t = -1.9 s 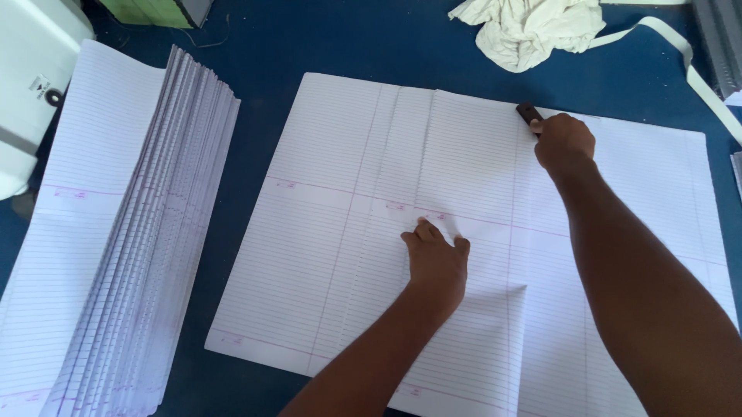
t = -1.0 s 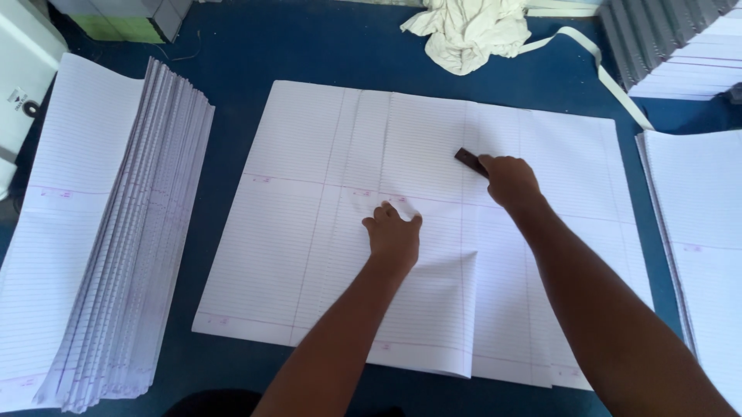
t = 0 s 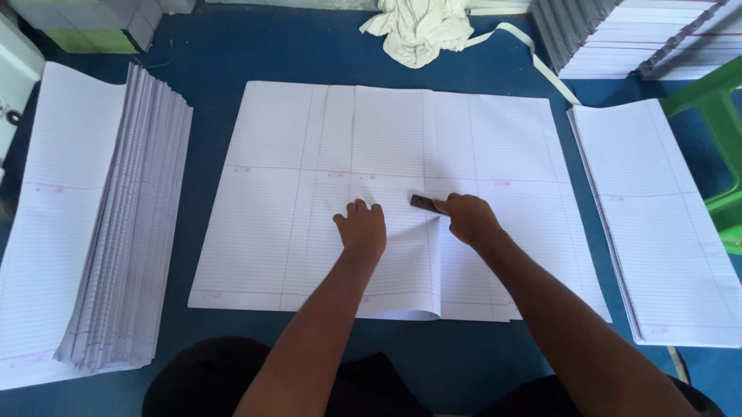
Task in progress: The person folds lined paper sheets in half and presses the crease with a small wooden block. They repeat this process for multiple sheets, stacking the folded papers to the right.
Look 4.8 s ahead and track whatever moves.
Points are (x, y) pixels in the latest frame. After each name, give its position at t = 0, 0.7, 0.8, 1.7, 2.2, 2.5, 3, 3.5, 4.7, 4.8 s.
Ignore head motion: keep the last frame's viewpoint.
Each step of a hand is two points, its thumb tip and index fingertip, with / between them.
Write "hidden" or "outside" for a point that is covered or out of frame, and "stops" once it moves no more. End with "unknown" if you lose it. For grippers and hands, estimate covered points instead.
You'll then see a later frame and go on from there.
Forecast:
small dark wooden block: (432, 206) (428, 253) (427, 263) (427, 304) (437, 297) (479, 257) (534, 259) (529, 236) (540, 271) (540, 271)
lined paper sheet: (397, 189) (394, 187) (394, 189) (395, 190) (396, 194) (394, 192) (395, 193) (392, 192) (416, 203) (418, 203)
left hand: (373, 229)/(371, 221) (371, 227)/(368, 219) (371, 229)/(368, 219) (369, 248)/(364, 220) (371, 277)/(364, 254) (372, 268)/(357, 248) (361, 249)/(345, 235) (360, 248)/(344, 235) (392, 256)/(373, 239) (395, 258)/(375, 241)
right hand: (459, 217)/(436, 200) (457, 264)/(430, 248) (456, 274)/(428, 257) (455, 317)/(429, 301) (458, 315)/(439, 284) (491, 280)/(484, 247) (536, 273)/(540, 266) (513, 257)/(519, 239) (459, 246)/(465, 242) (463, 245)/(472, 237)

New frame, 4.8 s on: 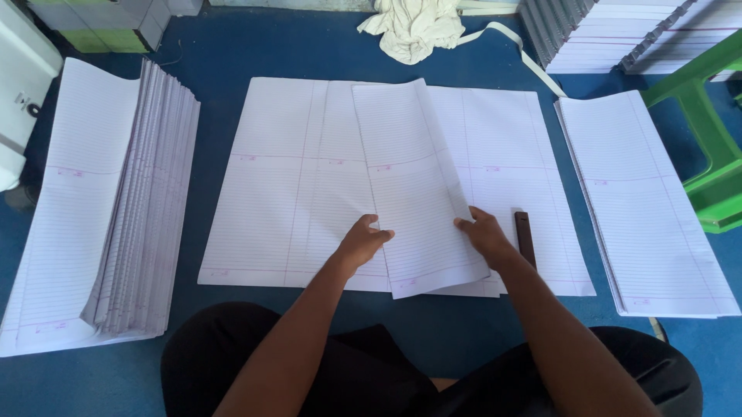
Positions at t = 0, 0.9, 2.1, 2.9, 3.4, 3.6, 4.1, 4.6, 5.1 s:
lined paper sheet: (414, 185) (514, 154) (652, 185) (652, 195) (649, 200) stops
left hand: (393, 231)/(373, 219) (393, 233)/(378, 225) (391, 235)/(381, 229) (387, 234)/(381, 230) (387, 235)/(381, 230) (387, 235)/(381, 230) (396, 234)/(382, 228) (337, 217)/(322, 213) (316, 220)/(311, 230)
right hand: (456, 220)/(465, 214) (561, 188)/(569, 182) (701, 234)/(710, 229) (705, 244)/(722, 250) (700, 254)/(714, 264) (699, 250)/(719, 255) (618, 196)/(627, 190) (512, 200)/(516, 202) (482, 226)/(493, 228)

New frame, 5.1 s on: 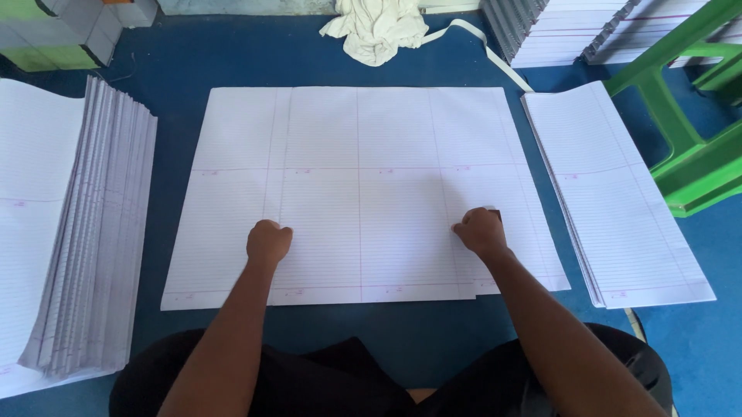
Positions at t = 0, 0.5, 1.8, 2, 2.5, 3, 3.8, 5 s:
lined paper sheet: (361, 185) (361, 186) (358, 187) (359, 187) (360, 187) (368, 190) (393, 189) (385, 182)
left hand: (285, 233)/(281, 243) (288, 230)/(281, 233) (280, 221)/(275, 234) (284, 216)/(281, 229) (285, 226)/(282, 229) (297, 228)/(296, 232) (325, 225)/(324, 234) (351, 207)/(348, 226)
right hand: (452, 227)/(464, 228) (455, 224)/(462, 228) (448, 214)/(454, 221) (446, 216)/(452, 221) (461, 212)/(461, 218) (468, 208)/(474, 216) (466, 191)/(472, 202) (357, 216)/(368, 225)

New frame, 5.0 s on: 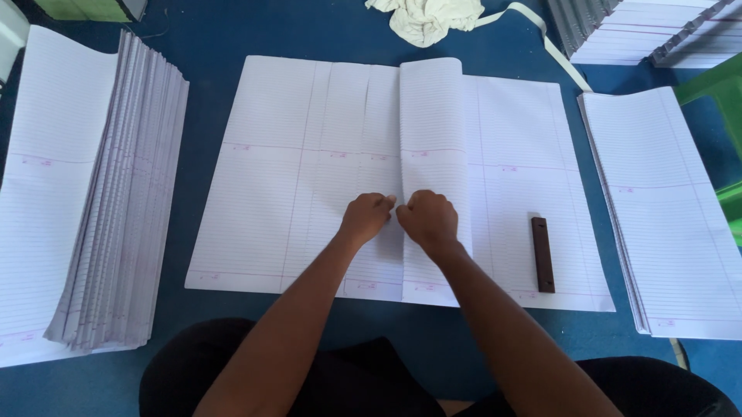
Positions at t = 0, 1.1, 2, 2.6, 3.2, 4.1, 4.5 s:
lined paper sheet: (434, 174) (413, 178) (410, 176) (406, 175) stops
left hand: (395, 198)/(389, 217) (377, 200)/(371, 208) (370, 202)/(352, 190) (365, 199)/(345, 181) (352, 198)/(343, 182) stops
right hand: (402, 208)/(412, 219) (434, 195)/(450, 172) (442, 185)/(454, 166) (432, 193)/(445, 171) stops

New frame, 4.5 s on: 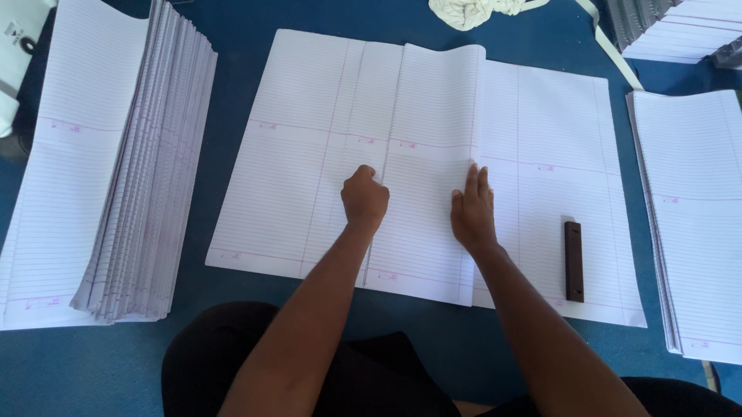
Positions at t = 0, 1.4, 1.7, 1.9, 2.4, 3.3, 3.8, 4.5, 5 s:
small dark wooden block: (573, 262) (573, 262) (577, 266) (576, 265) (534, 185) (469, 196) (470, 175) (473, 131) (474, 106)
left hand: (375, 187)/(372, 173) (411, 210)/(402, 176) (407, 208)/(414, 160) (406, 206)/(413, 162) (406, 205)/(413, 162) (404, 199)/(408, 163) (404, 203)/(406, 161) (405, 193)/(406, 161) (405, 192)/(405, 159)
right hand: (458, 189)/(477, 164) (559, 228)/(601, 216) (565, 262)/(581, 254) (566, 267)/(579, 256) (535, 208)/(537, 183) (492, 217)/(464, 201) (482, 193)/(465, 182) (487, 156)/(470, 140) (487, 134)/(471, 117)

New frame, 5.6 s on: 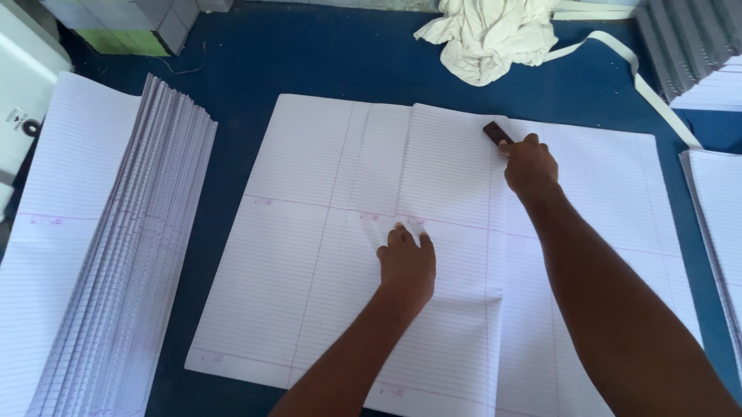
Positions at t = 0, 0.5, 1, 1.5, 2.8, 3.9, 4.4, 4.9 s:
small dark wooden block: (502, 140) (505, 121) (503, 138) (496, 183) (488, 293) (477, 400) (477, 414) outside
lined paper sheet: (448, 247) (447, 242) (447, 240) (450, 244) (458, 250) (460, 253) (464, 260) (462, 268)
left hand: (417, 275)/(419, 232) (413, 273)/(418, 230) (414, 272)/(419, 231) (416, 267)/(424, 229) (422, 271)/(423, 244) (424, 277)/(415, 247) (388, 308)/(385, 299) (400, 322)/(384, 299)
right hand: (514, 164)/(500, 146) (515, 145)/(501, 126) (523, 163)/(503, 142) (522, 206)/(501, 181) (526, 320)/(494, 287) outside/(480, 398) outside/(478, 411) outside

